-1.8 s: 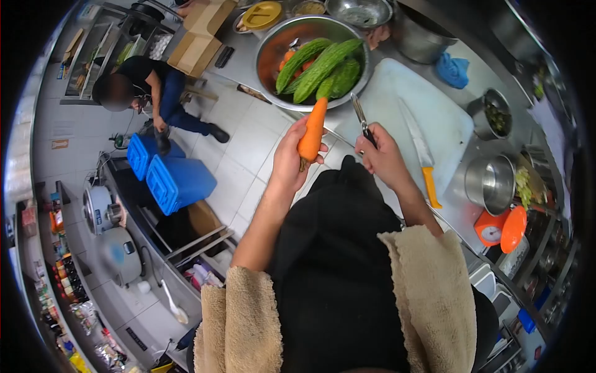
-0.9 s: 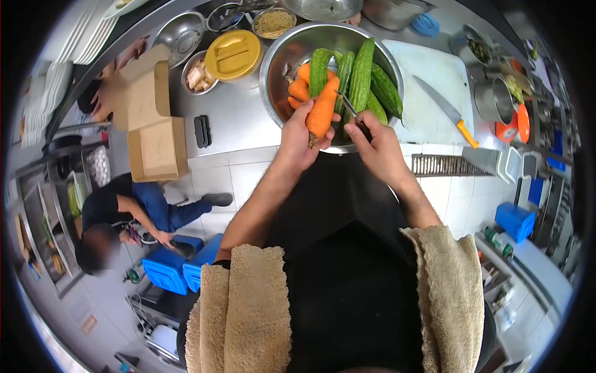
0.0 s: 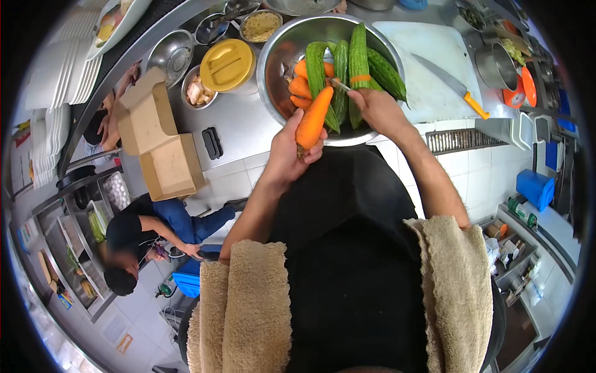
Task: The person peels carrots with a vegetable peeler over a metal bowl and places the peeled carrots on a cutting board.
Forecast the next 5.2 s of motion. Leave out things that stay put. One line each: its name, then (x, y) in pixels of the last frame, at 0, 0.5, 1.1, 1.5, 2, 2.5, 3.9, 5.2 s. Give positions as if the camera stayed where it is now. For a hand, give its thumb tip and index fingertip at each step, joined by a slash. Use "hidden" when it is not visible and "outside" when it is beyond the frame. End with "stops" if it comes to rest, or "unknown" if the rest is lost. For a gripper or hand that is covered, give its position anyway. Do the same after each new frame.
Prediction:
smooth tapered carrot with dark stem: (314, 118) (320, 98) (314, 113) (311, 115) (315, 117) (312, 110) (316, 124) (316, 120)
black-handled metal vegetable peeler: (346, 89) (324, 119) (326, 98) (334, 91) (336, 93) (319, 135) (335, 105) (324, 135)
left hand: (297, 108)/(320, 115) (302, 94)/(323, 99) (298, 108)/(323, 119) (295, 109)/(320, 114) (299, 111)/(322, 115) (297, 106)/(319, 110) (301, 115)/(324, 121) (302, 107)/(328, 110)
right hand: (350, 91)/(359, 104) (335, 122)/(338, 122) (331, 101)/(344, 106) (340, 96)/(349, 107) (342, 98)/(352, 100) (330, 136)/(333, 135) (343, 113)/(350, 112) (334, 140)/(338, 138)

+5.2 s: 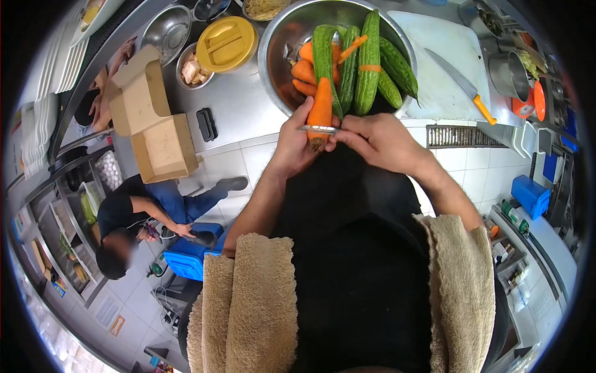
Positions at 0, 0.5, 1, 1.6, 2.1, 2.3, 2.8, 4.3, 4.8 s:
black-handled metal vegetable peeler: (329, 131) (352, 87) (326, 129) (332, 103) (351, 78) (343, 84) (343, 84) (333, 120) (335, 117)
right hand: (340, 137)/(344, 134) (355, 91)/(364, 95) (336, 135)/(341, 131) (342, 111)/(349, 112) (356, 84)/(369, 88) (351, 91)/(361, 97) (351, 90)/(361, 93) (344, 129)/(344, 120) (347, 122)/(351, 123)

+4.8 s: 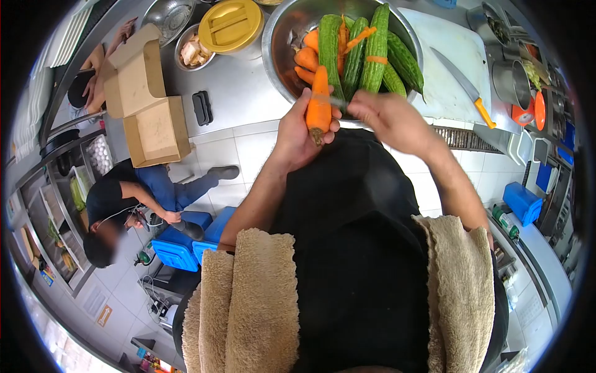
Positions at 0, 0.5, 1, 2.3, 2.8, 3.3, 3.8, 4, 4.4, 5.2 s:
smooth tapered carrot with dark stem: (319, 102) (328, 104) (328, 99) (318, 95) (322, 86) (315, 112) (321, 110) (323, 104) (324, 108) (328, 108)
black-handled metal vegetable peeler: (341, 104) (359, 68) (333, 116) (363, 68) (371, 65) (353, 73) (342, 87) (356, 81) (356, 81) (347, 90)
left hand: (304, 88)/(333, 89) (311, 88)/(347, 93) (313, 85)/(349, 91) (301, 81)/(329, 87) (270, 84)/(328, 62) (331, 99)/(337, 90) (344, 111)/(339, 97) (342, 109)/(332, 93) (342, 114)/(324, 91) (344, 115)/(328, 96)
right hand: (353, 110)/(356, 112) (367, 74)/(375, 80) (347, 125)/(350, 119) (372, 77)/(379, 88) (358, 96)/(354, 80) (358, 94)/(364, 88) (352, 99)/(363, 103) (360, 93)/(374, 99) (360, 95)/(371, 98) (356, 98)/(371, 101)

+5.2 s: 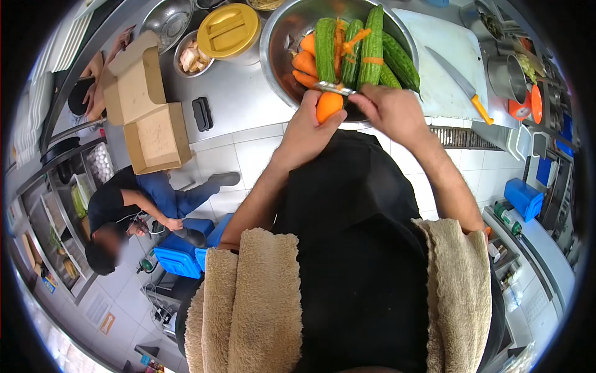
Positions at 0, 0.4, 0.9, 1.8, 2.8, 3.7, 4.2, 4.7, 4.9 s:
smooth tapered carrot with dark stem: (327, 110) (327, 111) (325, 110) (327, 113) (323, 113) (314, 111) (283, 102) (382, 85) (413, 71)
black-handled metal vegetable peeler: (345, 91) (346, 94) (348, 92) (335, 108) (341, 98) (362, 85) (377, 107) (398, 74) (429, 75)
left hand: (342, 116)/(326, 98) (345, 120)/(326, 104) (344, 116)/(325, 103) (349, 120)/(329, 106) (341, 120)/(323, 103) (330, 119)/(311, 101) (287, 77)/(287, 76) (383, 64)/(383, 52) (395, 59)/(397, 48)
right hand: (354, 99)/(369, 101) (356, 103)/(369, 103) (356, 101)/(369, 103) (349, 111)/(362, 112) (351, 106)/(366, 110) (369, 90)/(376, 107) (380, 117)/(382, 130) (389, 108)/(398, 83) (419, 94)/(423, 76)

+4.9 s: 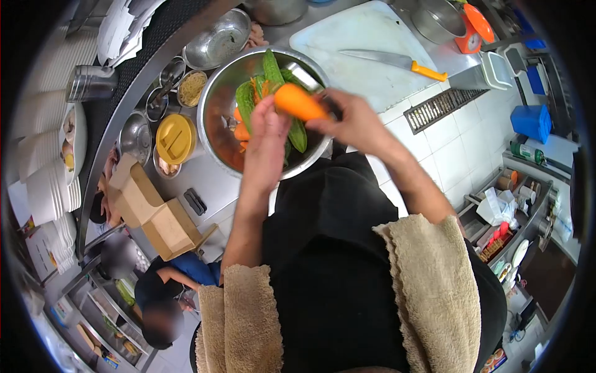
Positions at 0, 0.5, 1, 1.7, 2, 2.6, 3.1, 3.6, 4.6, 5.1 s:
smooth tapered carrot with dark stem: (300, 104) (347, 55) (347, 62) stops
black-handled metal vegetable peeler: (315, 97) (355, 49) (366, 55) (262, 161) (258, 178) (258, 183) (260, 150) (268, 131) (269, 139) (253, 186)
knobbly carrot with thick top: (241, 132) (243, 130) (234, 138) (244, 148) (248, 158) (254, 170) (252, 168) (254, 169) (258, 172) (252, 164)
left hand: (268, 114)/(274, 96) (244, 133)/(235, 118) (237, 147)/(219, 139) (231, 151)/(259, 145) (229, 157)/(261, 152) (236, 166)/(267, 161) (233, 163)/(263, 155) (238, 164)/(264, 169) (239, 165)/(265, 158) (236, 166)/(256, 161)
right hand: (310, 123)/(315, 99) (354, 66)/(361, 56) (362, 70)/(369, 61) (271, 168)/(282, 165) (266, 183)/(280, 176) (265, 185)/(278, 178) (267, 155)/(283, 156) (272, 137)/(287, 133) (273, 143)/(289, 138) (259, 192)/(273, 185)

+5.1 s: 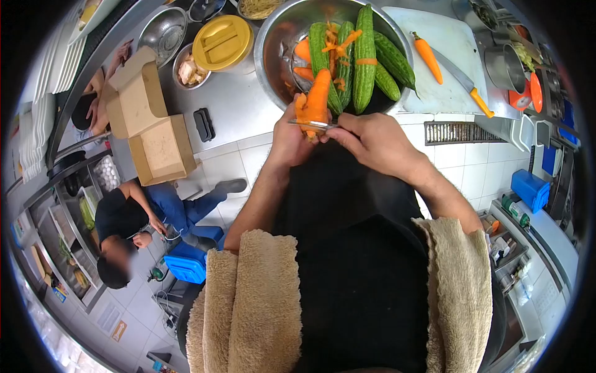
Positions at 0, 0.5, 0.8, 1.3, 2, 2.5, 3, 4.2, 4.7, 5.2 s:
black-handled metal vegetable peeler: (322, 126) (355, 78) (340, 86) (355, 75) (340, 97) (341, 97) (354, 80) (330, 101) (348, 80) (349, 85)
left hand: (296, 97)/(322, 101) (304, 101)/(331, 111) (298, 94)/(328, 103) (304, 93)/(333, 104) (305, 91)/(335, 107) (303, 91)/(333, 103) (302, 94)/(334, 103) (295, 97)/(324, 106) (299, 94)/(326, 100) (302, 97)/(333, 109)
right hand: (332, 135)/(343, 134) (359, 84)/(371, 87) (350, 94)/(358, 103) (362, 83)/(373, 89) (347, 105)/(358, 105) (350, 105)/(356, 109) (360, 87)/(372, 91) (338, 112)/(349, 109) (355, 89)/(365, 96) (355, 95)/(368, 94)

